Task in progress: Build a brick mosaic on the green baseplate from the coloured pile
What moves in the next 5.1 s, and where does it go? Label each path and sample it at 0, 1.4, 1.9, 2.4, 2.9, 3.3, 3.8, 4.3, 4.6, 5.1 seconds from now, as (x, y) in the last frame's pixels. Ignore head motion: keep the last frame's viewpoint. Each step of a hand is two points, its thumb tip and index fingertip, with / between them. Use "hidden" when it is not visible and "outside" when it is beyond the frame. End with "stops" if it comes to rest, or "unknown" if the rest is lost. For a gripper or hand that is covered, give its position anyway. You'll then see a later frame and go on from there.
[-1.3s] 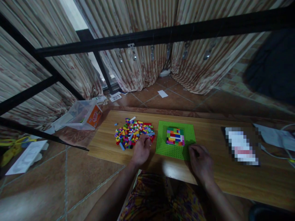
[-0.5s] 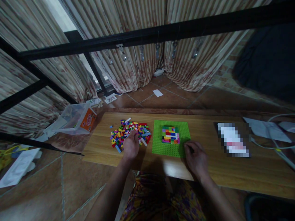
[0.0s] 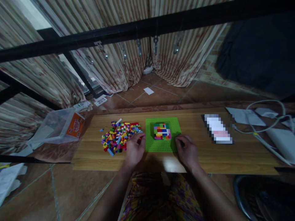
small dark green brick: (140, 138) (154, 137) (154, 138) (154, 138) hidden hidden hidden hidden hidden hidden
left hand: (144, 137)/(146, 135) (156, 137)/(158, 136) (156, 137)/(156, 135) (156, 138)/(156, 136) (152, 134)/(154, 134) (155, 134)/(155, 135) (156, 135)/(155, 134) (127, 150)/(126, 151) (125, 151)/(125, 152) (142, 148)/(143, 148)

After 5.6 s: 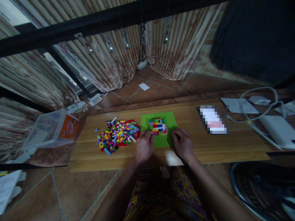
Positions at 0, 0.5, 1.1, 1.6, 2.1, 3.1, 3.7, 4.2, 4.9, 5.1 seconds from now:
small orange brick: hidden hidden hidden hidden hidden hidden hidden hidden (136, 144) (145, 141)
left hand: (152, 136)/(155, 134) (154, 134)/(156, 135) (153, 134)/(153, 132) (153, 134)/(151, 132) (152, 136)/(151, 132) (151, 132)/(150, 130) (112, 146)/(111, 143) (119, 138)/(121, 133) (134, 139)/(136, 137) (143, 140)/(146, 138)

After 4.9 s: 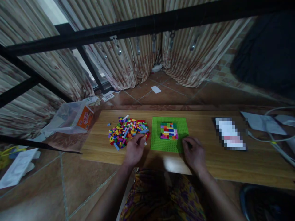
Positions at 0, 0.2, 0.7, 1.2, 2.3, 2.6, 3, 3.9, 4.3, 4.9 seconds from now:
small orange brick: (146, 143) (155, 142) (165, 138) (168, 135) (168, 137) (170, 136) hidden hidden hidden (171, 137)
left hand: (144, 138)/(146, 137) (153, 141)/(156, 140) (163, 139)/(166, 137) (167, 136)/(170, 135) (166, 137)/(168, 136) (169, 136)/(170, 135) (170, 136)/(172, 136) (172, 138)/(175, 138) (173, 140)/(175, 136) (145, 144)/(147, 139)
right hand: (184, 141)/(182, 141) (184, 141)/(182, 141) (185, 141)/(182, 141) (185, 141)/(182, 141) (185, 141)/(182, 141) (185, 141)/(182, 141) (185, 140)/(182, 141) (185, 140)/(182, 141) (178, 135)/(177, 137) (182, 140)/(179, 141)

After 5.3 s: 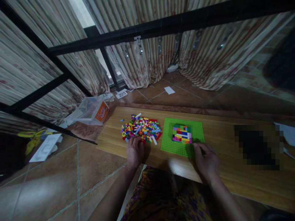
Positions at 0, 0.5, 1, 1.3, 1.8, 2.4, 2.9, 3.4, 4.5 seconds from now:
small yellow brick: hidden hidden hidden (152, 140) (169, 141) hidden hidden hidden (159, 149)
left hand: (141, 142)/(142, 139) (141, 140)/(142, 136) (143, 137)/(143, 137) (154, 140)/(154, 138) (168, 143)/(169, 142) (144, 138)/(145, 137) (149, 132)/(145, 130) (145, 132)/(147, 129) (159, 152)/(157, 148)
right hand: (195, 145)/(193, 146) (195, 145)/(192, 146) (194, 145)/(192, 146) (194, 145)/(191, 146) (194, 144)/(191, 146) (194, 146)/(192, 146) (194, 146)/(192, 146) (194, 145)/(192, 146) (162, 146)/(162, 149)

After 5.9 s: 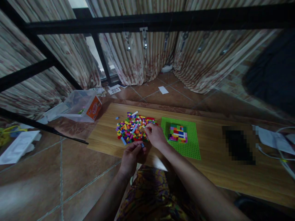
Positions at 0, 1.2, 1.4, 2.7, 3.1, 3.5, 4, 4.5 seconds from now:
small light blue brick: (142, 145) (175, 149) (176, 145) (172, 137) stops
left hand: (144, 144)/(143, 143) (175, 152)/(175, 146) (177, 149)/(174, 143) (170, 147)/(175, 138) (162, 148)/(167, 140) (146, 147)/(147, 147) stops
right hand: (146, 129)/(145, 131) (179, 152)/(175, 148) (180, 149)/(176, 144) (180, 139)/(176, 136) (187, 150)/(184, 147) (166, 152)/(162, 151) (147, 137)/(144, 137) (151, 140)/(149, 142)

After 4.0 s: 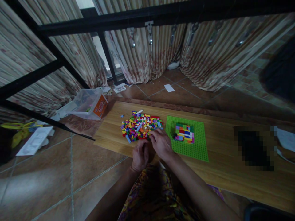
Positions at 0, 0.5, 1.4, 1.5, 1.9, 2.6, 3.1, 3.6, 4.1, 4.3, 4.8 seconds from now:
small pale brick: hidden (152, 138) (190, 140) (186, 138) (184, 136) (185, 137) hidden hidden hidden hidden hidden
left hand: (146, 145)/(149, 144) (148, 146)/(151, 144) (151, 146)/(153, 144) (150, 146)/(153, 144) (151, 147)/(154, 145) (151, 147)/(154, 145) (151, 147)/(154, 146) (147, 149)/(152, 152) (148, 150)/(152, 152) (148, 149)/(152, 152) (148, 144)/(150, 141)
right hand: (151, 136)/(148, 136) (155, 139)/(153, 141) (191, 142)/(189, 142) (189, 140)/(187, 140) (186, 138)/(184, 137) (186, 137)/(186, 135) (195, 140)/(194, 137) (166, 145)/(163, 143) (152, 141)/(152, 139) (151, 141)/(151, 139) (156, 142)/(153, 140)

